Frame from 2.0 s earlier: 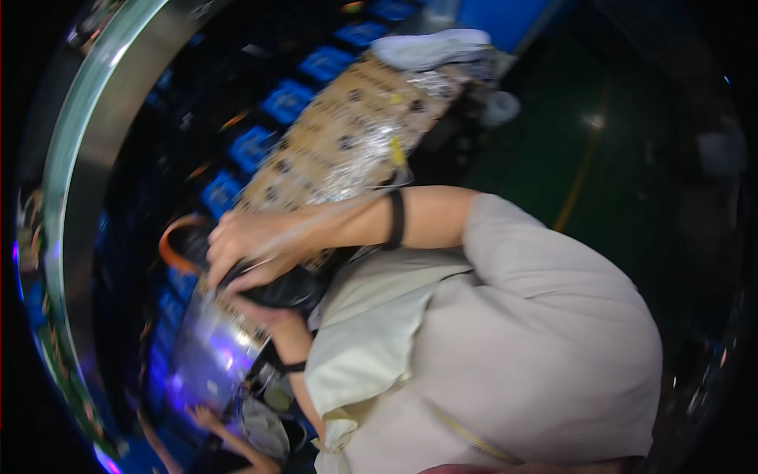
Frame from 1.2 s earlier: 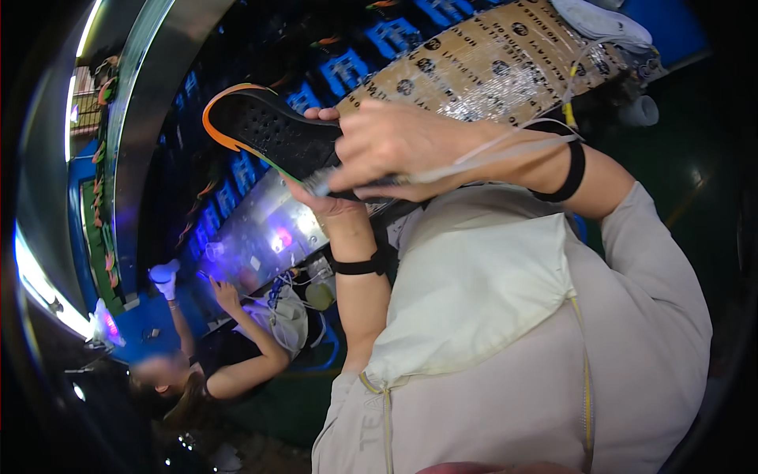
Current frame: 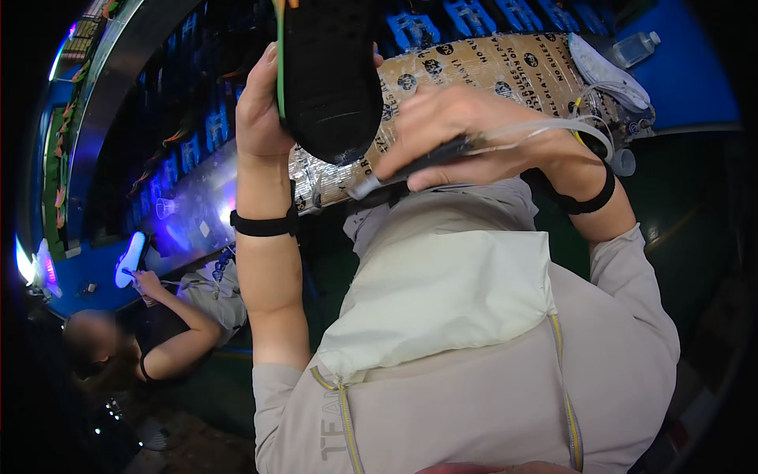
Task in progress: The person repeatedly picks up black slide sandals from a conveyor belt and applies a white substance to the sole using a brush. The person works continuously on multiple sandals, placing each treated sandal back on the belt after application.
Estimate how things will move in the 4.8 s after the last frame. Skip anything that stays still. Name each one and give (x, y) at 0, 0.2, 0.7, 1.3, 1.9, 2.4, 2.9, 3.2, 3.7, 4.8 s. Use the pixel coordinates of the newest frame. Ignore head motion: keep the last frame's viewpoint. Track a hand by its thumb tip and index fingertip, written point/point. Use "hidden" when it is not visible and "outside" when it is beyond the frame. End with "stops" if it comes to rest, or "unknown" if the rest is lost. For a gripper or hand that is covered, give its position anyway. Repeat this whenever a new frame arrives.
black glue brush with feed tube: (417, 162) (425, 159) (429, 160) (419, 103) (429, 165) (488, 55) (486, 76) (478, 77) (485, 76) (514, 82)
black sandal sole with orange and green trim: (329, 65) (358, 64) (372, 75) (375, 110) (348, 103) (322, 130) hidden hidden hidden hidden
left hand: (262, 51)/(342, 24) (313, 37)/(354, 21) (336, 42)/(367, 38) (328, 96)/(372, 80) (311, 99)/(354, 78) (285, 152)/(320, 116) unknown
right hand: (417, 189)/(384, 178) (416, 175)/(389, 162) (427, 181)/(404, 168) (407, 113)/(388, 92) (423, 177)/(398, 155) (479, 62)/(479, 40) (479, 79)/(480, 62) (471, 80)/(470, 63) (479, 77)/(475, 61) (509, 84)/(509, 66)

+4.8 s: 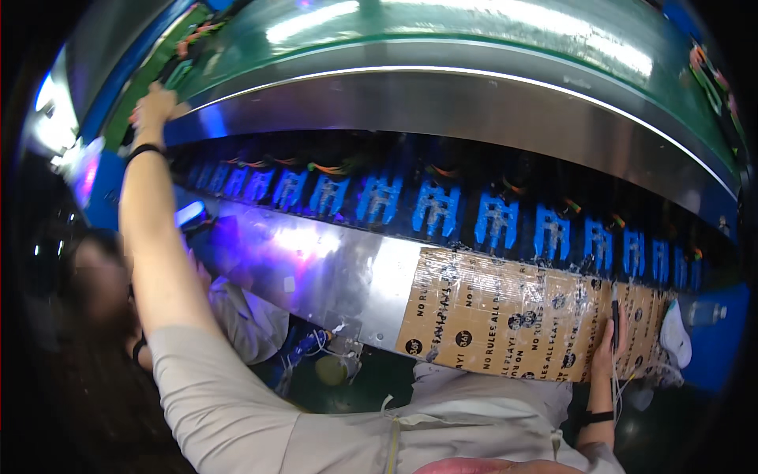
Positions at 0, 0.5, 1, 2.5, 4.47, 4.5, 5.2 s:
black glue brush with feed tube: (616, 322) (607, 322) (604, 322) (560, 329) (555, 376) (548, 379) (546, 436)
black sandal sole with orange and green trim: hidden hidden hidden (506, 335) (497, 337) (501, 337) (481, 324)
left hand: (163, 93)/(154, 90) (152, 100)/(146, 102) (185, 64)/(182, 72) (473, 302)/(522, 295) (450, 312)/(520, 295) (449, 314)/(527, 299) (389, 304)/(539, 280)
right hand: (612, 323)/(620, 306) (602, 322)/(614, 305) (598, 319)/(610, 305) (550, 332)/(543, 317) (524, 408)/(523, 395) (524, 404)/(525, 390) (529, 443)/(523, 440)

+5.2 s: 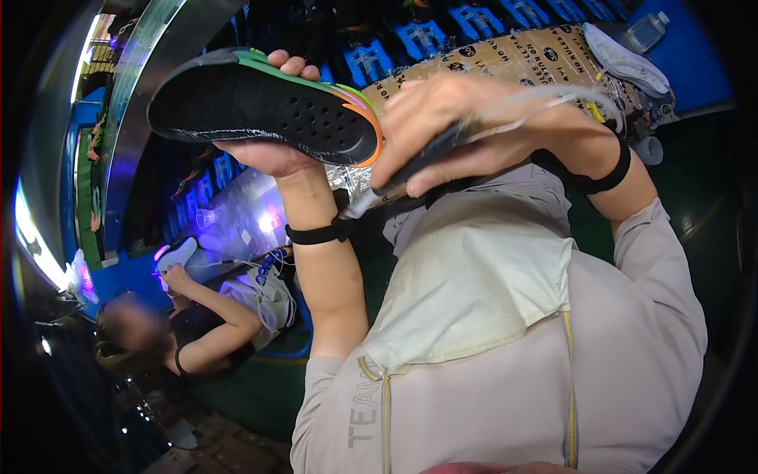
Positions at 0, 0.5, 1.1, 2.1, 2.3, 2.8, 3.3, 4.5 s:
black glue brush with feed tube: (417, 164) (408, 135) (416, 144) (388, 66) (381, 106) (361, 70) (346, 117) (385, 176)
black sandal sole with orange and green trim: (267, 110) (291, 69) (373, 45) (385, 130) (382, 126) (374, 123) (355, 122) (279, 127)
left hand: (197, 137)/(252, 54) (188, 82)/(307, 6) outside/(367, 10) (356, 139)/(405, 110) (355, 139)/(384, 109) (340, 137)/(375, 98) (325, 130)/(359, 90) (280, 150)/(306, 101)
right hand: (405, 184)/(370, 174) (408, 164)/(371, 148) (419, 160)/(388, 153) (371, 76)/(370, 67) (369, 109)/(369, 102) (348, 77)/(342, 59) (341, 126)/(320, 116) (377, 195)/(354, 182)

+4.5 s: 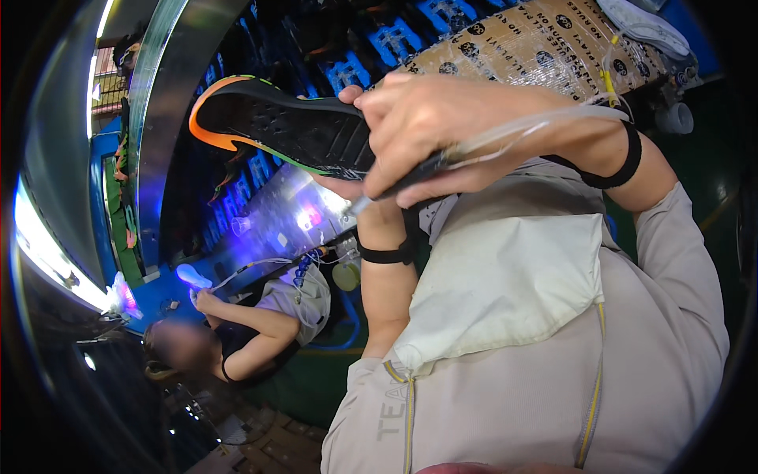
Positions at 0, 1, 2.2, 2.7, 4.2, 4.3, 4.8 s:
black glue brush with feed tube: (409, 178) (437, 144) (440, 102) (450, 145) (530, 48) stops
black sandal sole with orange and green trim: (296, 130) (324, 96) (408, 104) (386, 108) (391, 107) (385, 113) (352, 142)
left hand: (300, 153)/(321, 100) (263, 103)/(347, 54) (366, 107)/(416, 86) (348, 127)/(381, 93) (380, 146)/(401, 75) (375, 156)/(397, 81) (349, 181)/(368, 106)
right hand: (402, 197)/(376, 187) (444, 171)/(410, 161) (435, 112)/(413, 101) (454, 172)/(430, 156) (522, 50)/(518, 34) (522, 48)/(518, 32) (527, 46)/(522, 30)

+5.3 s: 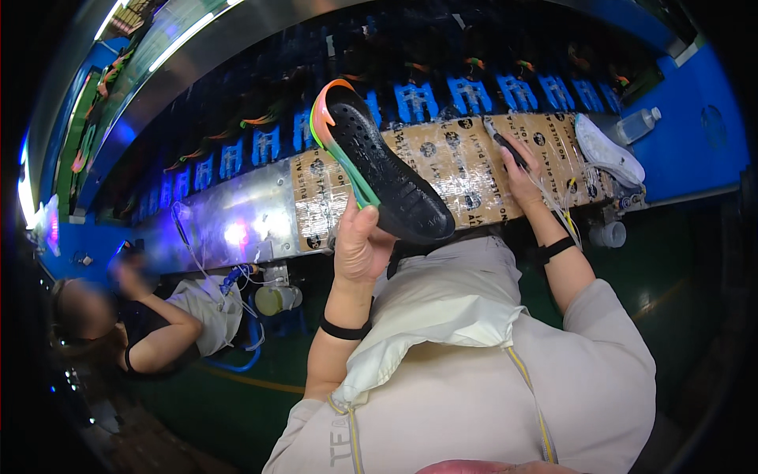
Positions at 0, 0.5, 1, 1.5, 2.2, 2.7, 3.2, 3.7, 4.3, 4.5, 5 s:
black glue brush with feed tube: (509, 149) (508, 149) (503, 151) (503, 151) (513, 155) (509, 149) (508, 148) (475, 140) stops
black sandal sole with orange and green trim: (377, 169) (392, 174) outside outside outside stops
left hand: (365, 207)/(374, 168) (358, 192)/(386, 169) outside outside outside outside outside outside outside stops
right hand: (504, 149)/(505, 134) (502, 151)/(505, 136) (497, 154)/(498, 138) (497, 154)/(498, 139) (506, 154)/(505, 139) (502, 153)/(505, 137) (503, 151)/(505, 136) (469, 143)/(470, 127) stops

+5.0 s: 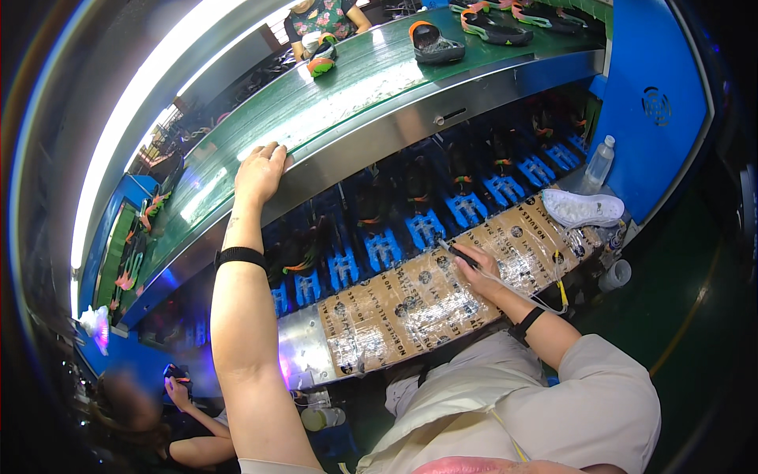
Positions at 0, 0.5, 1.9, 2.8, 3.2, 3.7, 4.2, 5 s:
black glue brush with feed tube: (463, 256) (459, 257) (474, 259) (467, 258) (461, 259) (404, 298) (392, 298) (387, 293)
black sandal sole with orange and green trim: hidden hidden hidden (145, 227) (291, 301) (386, 328) stops
left hand: (286, 161)/(281, 151) (283, 165)/(277, 155) (122, 283)/(119, 285) (145, 230)/(138, 232) (283, 295)/(297, 274) (341, 326)/(373, 301) (349, 327)/(382, 302) (344, 327)/(375, 300)
right hand: (458, 260)/(457, 246) (454, 262)/(453, 248) (471, 263)/(469, 246) (463, 261)/(459, 248) (452, 264)/(449, 257) (393, 306)/(385, 301) (376, 305)/(372, 298) (378, 309)/(370, 296)

